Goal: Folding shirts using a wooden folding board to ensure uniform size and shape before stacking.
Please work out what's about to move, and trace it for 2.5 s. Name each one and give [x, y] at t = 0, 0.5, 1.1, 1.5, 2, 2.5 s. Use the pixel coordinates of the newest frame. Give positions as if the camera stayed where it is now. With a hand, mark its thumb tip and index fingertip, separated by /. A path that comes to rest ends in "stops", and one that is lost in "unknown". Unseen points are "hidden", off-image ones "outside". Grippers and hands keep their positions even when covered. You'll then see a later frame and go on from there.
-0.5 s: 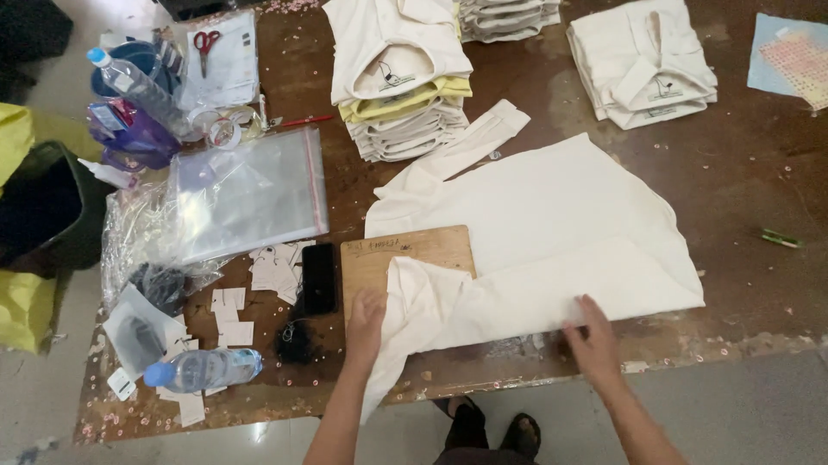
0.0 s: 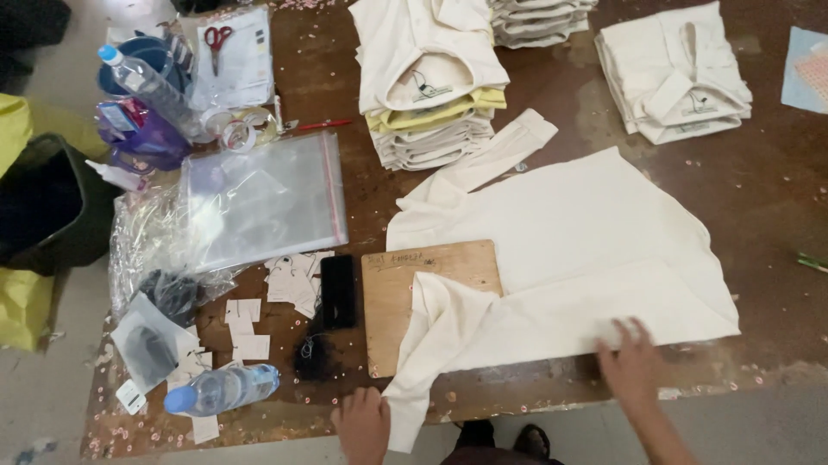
cream long-sleeve shirt: [563, 271] [574, 262] [556, 243] [556, 245] [569, 289] [566, 281]
left hand: [386, 399]/[378, 406] [489, 352]/[486, 337] [426, 258]/[417, 256] [430, 214]/[414, 223] [430, 302]/[428, 293] [428, 306]/[427, 302]
right hand: [594, 344]/[610, 323] [571, 229]/[584, 201] [652, 202]/[652, 195] [610, 178]/[609, 170] [645, 261]/[648, 255] [522, 195]/[530, 182]

